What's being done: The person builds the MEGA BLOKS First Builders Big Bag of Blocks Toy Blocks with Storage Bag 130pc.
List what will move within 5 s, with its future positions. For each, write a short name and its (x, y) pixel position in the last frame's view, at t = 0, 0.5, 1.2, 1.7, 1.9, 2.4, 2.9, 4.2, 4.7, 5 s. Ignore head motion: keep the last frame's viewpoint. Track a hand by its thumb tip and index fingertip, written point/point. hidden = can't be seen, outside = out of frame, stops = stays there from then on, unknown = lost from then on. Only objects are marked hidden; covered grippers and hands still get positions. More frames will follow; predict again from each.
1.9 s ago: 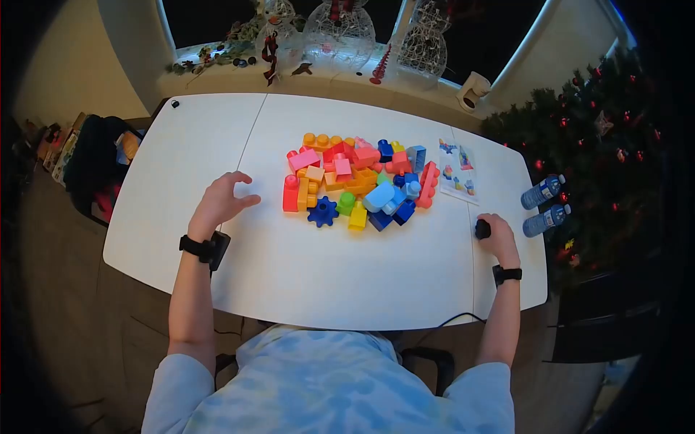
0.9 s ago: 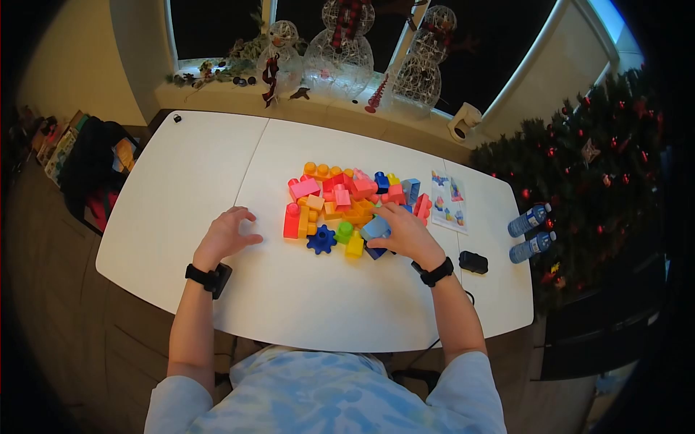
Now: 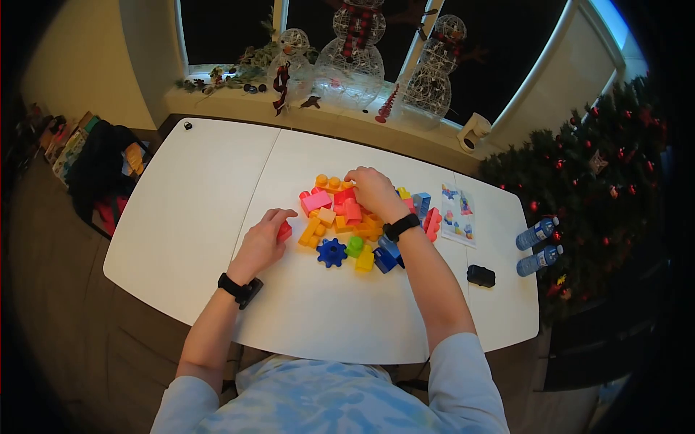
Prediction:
red two-stud block: (283, 231) (297, 260) (332, 276) (331, 273) (332, 275) stops
red two-stud block: (315, 201) (307, 198) (399, 227) (366, 282) (362, 279) (360, 278) (362, 279) stops
red two-stud block: (344, 195) (344, 195) (344, 195) (344, 195) (344, 195) (344, 195) (344, 195) (392, 289) (394, 291) (399, 297)
left hand: (286, 238)/(291, 221) (298, 270)/(303, 248) (333, 286)/(338, 265) (333, 286)/(340, 263) (335, 286)/(340, 263) (344, 285)/(342, 266) (342, 287)/(339, 265) stops
right hand: (354, 185)/(347, 178) (304, 204)/(313, 188) (389, 235)/(405, 209) (363, 290)/(370, 269) (361, 287)/(364, 268) (355, 289)/(359, 267) (377, 201)/(375, 188) (387, 291)/(386, 267) (378, 293)/(380, 262) (413, 273)/(417, 252)

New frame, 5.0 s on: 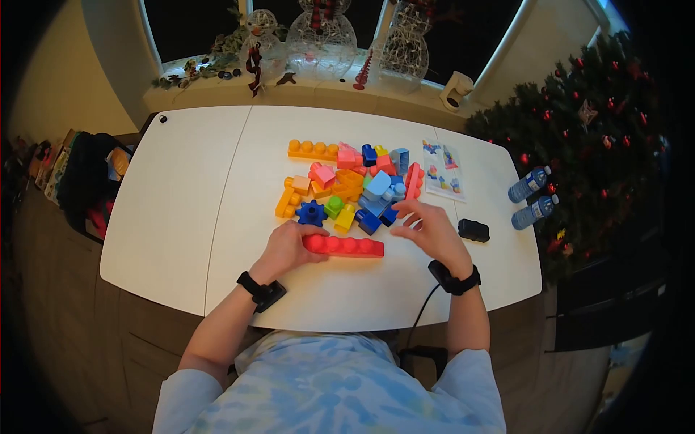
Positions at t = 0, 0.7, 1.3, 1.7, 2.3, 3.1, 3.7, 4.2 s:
red two-stud block: (316, 244) (312, 243) (307, 243) (304, 242) (303, 242) (300, 259) (300, 260) (297, 264)
red two-stud block: (344, 246) (342, 246) (337, 247) hidden hidden (329, 266) hidden hidden
long pink four-stud block: (414, 182) (417, 191) (339, 225) (323, 242) (324, 240) (339, 256) (343, 250) (337, 244)
long orange four-stud block: (313, 151) (313, 151) (313, 151) (313, 151) (313, 151) (313, 151) (284, 135) (325, 242)
left hand: (323, 257)/(321, 233) (317, 260)/(320, 231) (315, 257)/(318, 230) (317, 257)/(316, 236) (317, 255)/(316, 235) (289, 147)/(287, 130) (263, 140)/(264, 128) (303, 248)/(307, 230)
right hand: (393, 229)/(395, 207) (405, 178)/(421, 179) (351, 237)/(345, 210) (334, 249)/(327, 230) (333, 250)/(325, 230) (356, 265)/(348, 244) stops

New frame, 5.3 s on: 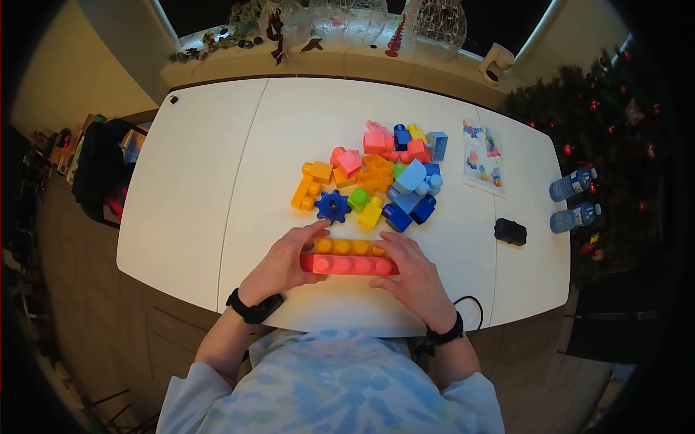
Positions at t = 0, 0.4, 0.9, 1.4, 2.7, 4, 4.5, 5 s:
small pink one-stud block: (349, 161) (349, 161) (346, 155) (322, 239) (325, 244) hidden (325, 244) (325, 244)
small pink one-stud block: (376, 142) (376, 142) (376, 142) (376, 142) (375, 143) (341, 248) stops
left hand: (324, 272)/(328, 219) (320, 273)/(327, 219) (319, 271)/(325, 218) (321, 271)/(321, 212) (327, 272)/(327, 234) unknown
right hand: (375, 276)/(380, 245) (390, 160)/(393, 135) (342, 163)/(344, 137) (322, 244)/(318, 227) (386, 140)/(380, 125) (349, 248)/(347, 238) (350, 247)/(347, 239) (366, 152)/(362, 143)

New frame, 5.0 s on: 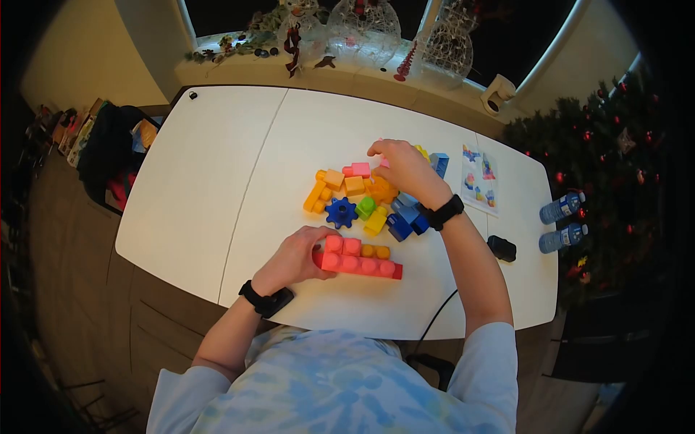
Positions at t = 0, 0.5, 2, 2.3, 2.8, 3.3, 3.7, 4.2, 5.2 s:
long orange four-stud block: hidden (369, 252) hidden (383, 254) (383, 254) (384, 253) (384, 254) hidden hidden
small pink one-stud block: (357, 170) (352, 162) (368, 248) stops
small pink one-stud block: (389, 165) (389, 165) (389, 165) (389, 165) (389, 163) (387, 163) (394, 229) (390, 249) (386, 253)
right hand: (378, 164)/(375, 155) (358, 161)/(350, 150) (374, 248)/(371, 242) (379, 235)/(378, 227) (397, 161)/(398, 156) (395, 158)/(394, 154) (407, 231)/(403, 218) (399, 254)/(396, 241) (392, 253)/(388, 246)

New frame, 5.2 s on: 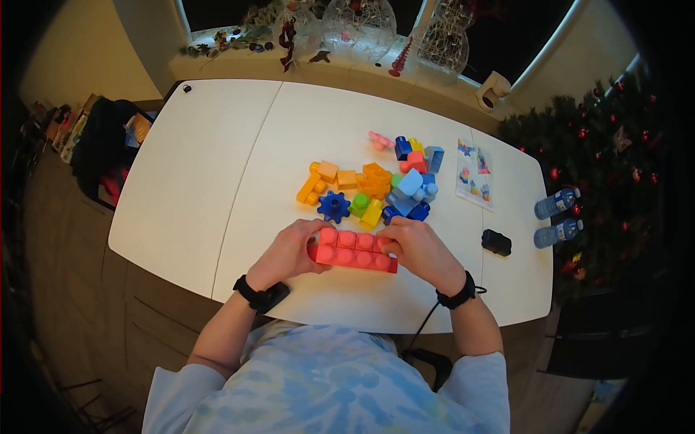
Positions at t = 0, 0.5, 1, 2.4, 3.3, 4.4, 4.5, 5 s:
long pink four-stud block: (354, 258) (353, 258) (354, 258) (341, 257) (358, 260) (334, 257) (332, 256) (328, 254)
orange two-stud block: (376, 179) (376, 179) (371, 174) (344, 245) stops
orange two-stud block: (370, 190) (370, 190) (370, 190) (370, 190) (370, 190) (369, 227) (367, 242) (365, 250)
right hand: (388, 245)/(384, 238) (384, 179)/(357, 154) (383, 190)/(379, 165) (345, 263)/(358, 239) (354, 234)/(349, 208) (374, 244)/(368, 206) (372, 261)/(365, 224) (370, 265)/(362, 229)

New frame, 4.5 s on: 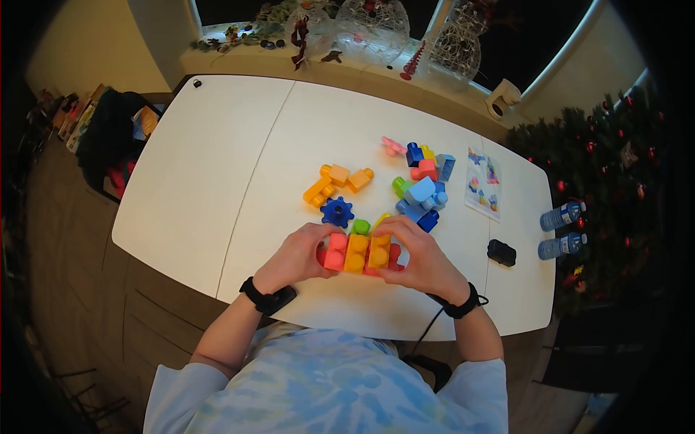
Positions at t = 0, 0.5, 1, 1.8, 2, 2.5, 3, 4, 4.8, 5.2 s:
long pink four-stud block: (340, 261) (337, 260) (336, 259) (363, 273) stops
small orange one-stud block: (338, 174) (338, 174) (338, 174) (338, 174) (340, 172) (335, 225) (342, 240) stops
small orange one-stud block: (359, 178) (359, 178) (359, 178) (359, 178) (359, 178) (359, 178) (359, 178) (358, 182) (403, 191) (400, 245)
left hand: (335, 269)/(341, 232) (345, 273)/(350, 228) (346, 273)/(351, 228) (331, 179)/(330, 153) (338, 180)/(337, 162) (328, 235)/(336, 210) (336, 251)/(341, 226) (335, 272)/(341, 227) stops
right hand: (381, 269)/(377, 232) (378, 272)/(373, 236) (369, 270)/(367, 225) (408, 251)/(441, 197) (417, 258)/(439, 215) (423, 259)/(442, 221) (390, 285)/(403, 238) (372, 175)/(361, 167) (403, 202)/(404, 181) (401, 257)/(402, 234)

